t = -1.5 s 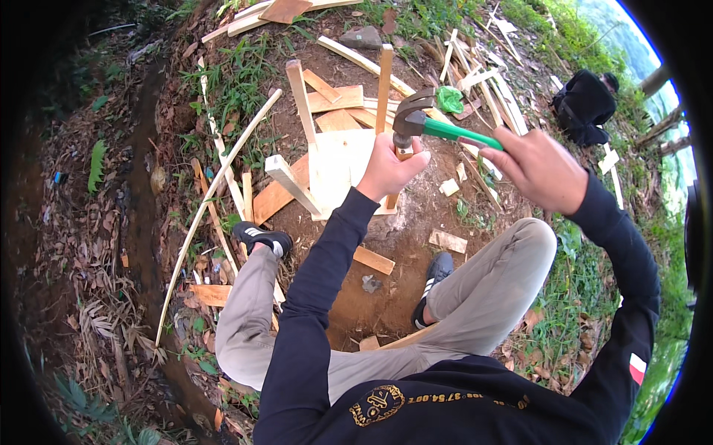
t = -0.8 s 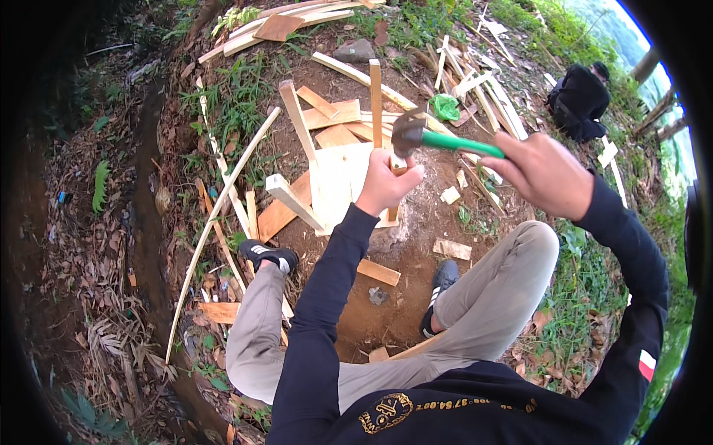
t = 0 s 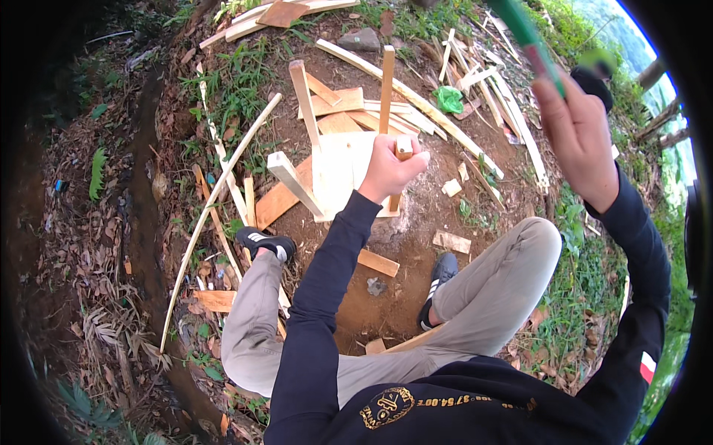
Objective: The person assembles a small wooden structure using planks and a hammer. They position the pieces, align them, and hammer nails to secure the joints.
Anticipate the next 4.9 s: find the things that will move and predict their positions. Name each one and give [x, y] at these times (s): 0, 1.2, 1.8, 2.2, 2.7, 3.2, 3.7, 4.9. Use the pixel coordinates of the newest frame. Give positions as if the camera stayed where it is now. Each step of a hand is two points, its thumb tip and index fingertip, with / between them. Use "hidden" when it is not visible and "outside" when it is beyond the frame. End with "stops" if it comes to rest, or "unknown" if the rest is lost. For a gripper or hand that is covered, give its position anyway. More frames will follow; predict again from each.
green-handled claw hammer: [524, 39] [429, 185] [415, 170] [425, 114] [417, 122] [421, 116] [423, 103] [389, 184]
four-legged wooden stool: [345, 169] [354, 176] [343, 179] [345, 180] [345, 182] [345, 174] [332, 187] [333, 176]
left hand: [427, 159]/[414, 169] [310, 229]/[314, 231] [307, 176]/[314, 185] [315, 176]/[315, 186] [307, 182]/[311, 182] [314, 177]/[317, 180] [408, 151]/[388, 136] [418, 136]/[407, 140]
right hand: [526, 104]/[531, 116] [408, 208]/[411, 200] [391, 194]/[399, 184] [394, 157]/[416, 152] [392, 147]/[394, 154] [390, 141]/[404, 149] [404, 132]/[399, 134] [375, 183]/[390, 181]

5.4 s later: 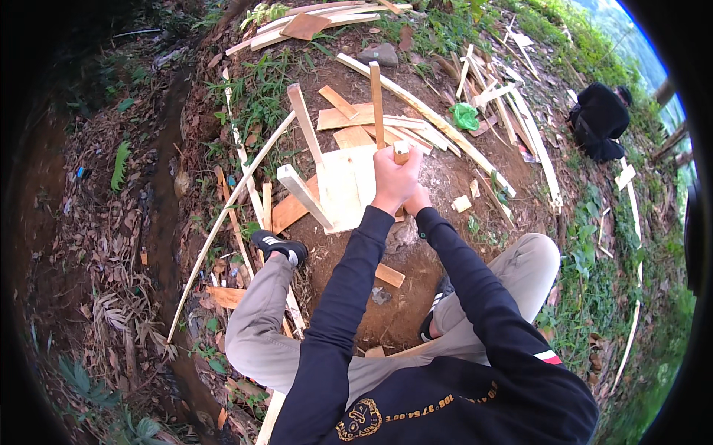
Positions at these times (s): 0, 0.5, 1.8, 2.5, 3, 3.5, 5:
green-handled claw hammer: hidden hidden [472, 70] [453, 122] [444, 109] [470, 216] [479, 233]
four-legged wooden stool: [350, 185] [350, 184] [355, 183] [358, 182] [352, 186] [374, 179] [367, 85]
left hand: [420, 147]/[413, 164] [415, 149]/[411, 165] [423, 160]/[417, 173] [426, 161]/[419, 176] [427, 162]/[417, 172] [378, 122]/[369, 139] [292, 103]/[316, 110]
right hand: [396, 191]/[401, 191] [395, 190]/[399, 191] [496, 131]/[501, 133] [496, 136]/[505, 143] [482, 135]/[498, 157] [467, 224]/[474, 233] [448, 52]/[423, 74]

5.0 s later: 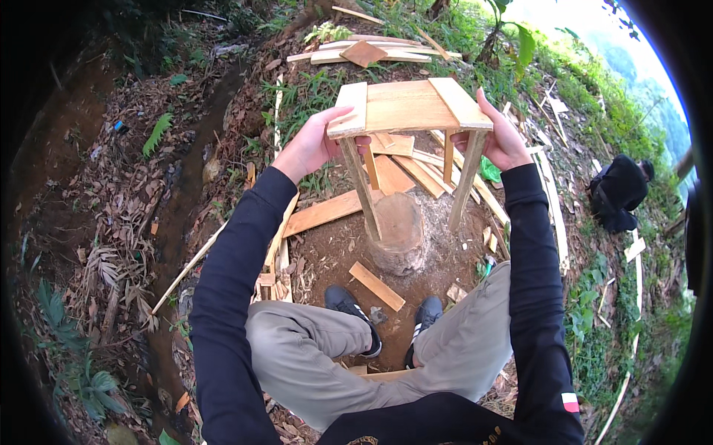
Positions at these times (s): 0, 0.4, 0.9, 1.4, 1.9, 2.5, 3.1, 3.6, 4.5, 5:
four-legged wooden stool: [409, 111] [395, 121] [404, 155] [403, 211] [403, 217] [403, 234] [411, 232] [402, 225] [378, 133] [389, 126]
short orange wooden slat: [377, 286] [377, 286] [377, 286] [377, 286] [377, 286] [383, 290] [363, 295] [351, 297] stops
left hand: [347, 105]/[364, 119] [328, 103]/[355, 118] [333, 168]/[344, 147] [354, 210]/[360, 212] [346, 253]/[355, 241] [351, 277]/[350, 272] [341, 266]/[339, 275] [375, 273]/[370, 267] [354, 235]/[350, 231] [340, 138]/[349, 148]
right hand: [480, 92]/[457, 108] [463, 99]/[442, 118] [465, 156]/[456, 146] [447, 216]/[446, 214] [456, 261]/[460, 248] [386, 310]/[402, 302] [389, 313]/[406, 311] [430, 279]/[453, 263] [441, 214]/[452, 208] [454, 120]/[447, 129]

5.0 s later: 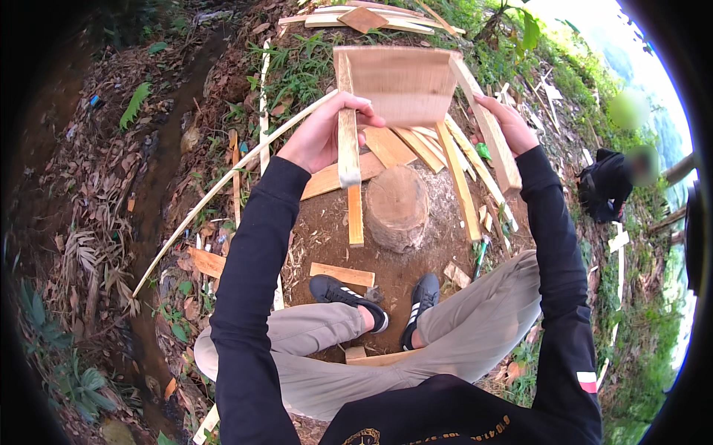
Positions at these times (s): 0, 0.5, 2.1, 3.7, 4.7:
four-legged wooden stool: [401, 95] [402, 202] [396, 200] [375, 193] [403, 151]
left hand: [360, 103]/[369, 114] [357, 130]/[368, 146] [342, 235]/[347, 207] [314, 215]/[307, 210] [372, 157]/[361, 162]
right hand: [482, 98]/[471, 106] [460, 144]/[449, 157] [432, 189]/[437, 189] [509, 238]/[507, 231] [445, 182]/[454, 182]

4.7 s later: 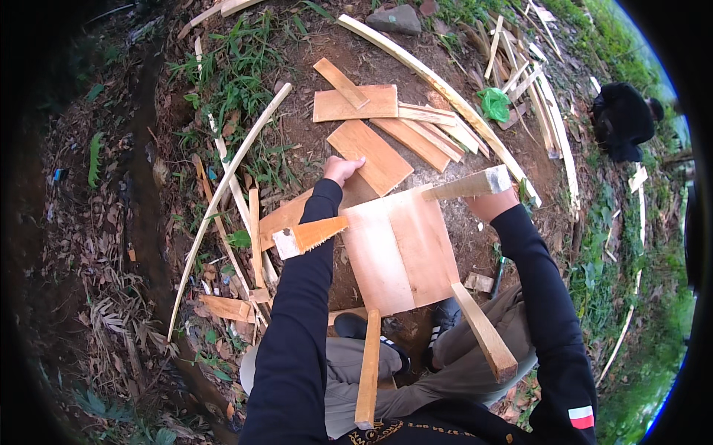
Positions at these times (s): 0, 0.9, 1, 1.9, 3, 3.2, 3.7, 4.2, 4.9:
wide wooden board: [369, 157] [215, 182] [208, 200] [349, 320] [319, 136] [309, 152] [307, 145] [330, 151] [330, 151]
wide wooden board: [355, 103] [370, 85] [378, 73] [573, 278] [471, 143] [390, 139] [381, 169] stops
short wooden slat: [341, 83] [351, 70] [347, 59] [387, 74] stops
left hand: [363, 157]/[351, 165] [197, 198]/[194, 201] [189, 215]/[187, 215] [310, 323]/[305, 254] [306, 139]/[299, 140] [295, 156]/[292, 159] [301, 152]/[307, 150] [280, 194]/[277, 196] [253, 255]/[257, 256]
right hand: [461, 195]/[473, 191] [410, 89]/[412, 82] [427, 84]/[428, 74] [570, 326]/[584, 262] [504, 145]/[503, 138] [425, 145]/[427, 142] [452, 136]/[462, 132] [439, 163]/[454, 126] [464, 145]/[463, 126]

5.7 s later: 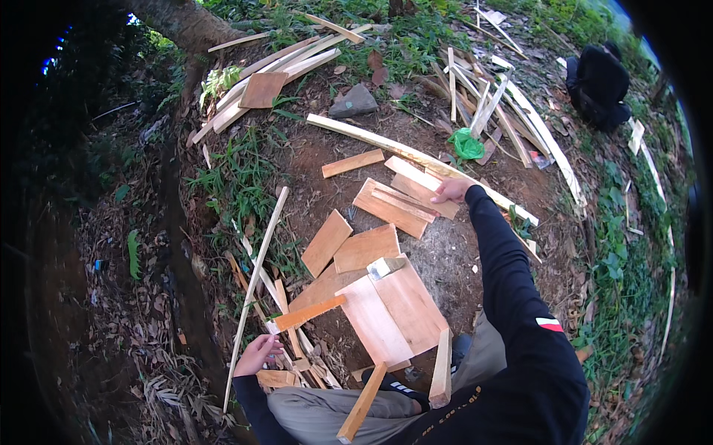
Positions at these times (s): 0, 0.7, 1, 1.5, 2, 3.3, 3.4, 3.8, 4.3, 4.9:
short wooden slat: [353, 164] [353, 164] [353, 159] [345, 168] [317, 141] [322, 293] [325, 298] [326, 289] [319, 296] [319, 296]
short wooden slat: [424, 196] [373, 184] [353, 180] [344, 178] [335, 136] [437, 182] [447, 190] [439, 200] [473, 191] [389, 421]
left hand: [271, 338]/[278, 339] [259, 355]/[266, 355] [260, 365]/[268, 367] [263, 364]/[269, 368] [267, 335]/[267, 329] [297, 322]/[273, 291] [301, 329]/[273, 294] [300, 323]/[274, 290] [260, 345]/[230, 304] outside/[338, 417]
right hand: [435, 203]/[440, 200] [368, 163]/[364, 155] [368, 164]/[367, 159] [366, 165]/[363, 160] [356, 164]/[351, 138] [408, 259]/[421, 218] [409, 263]/[425, 220] [407, 266]/[420, 225] [434, 269]/[443, 222] [426, 426]/[403, 404]

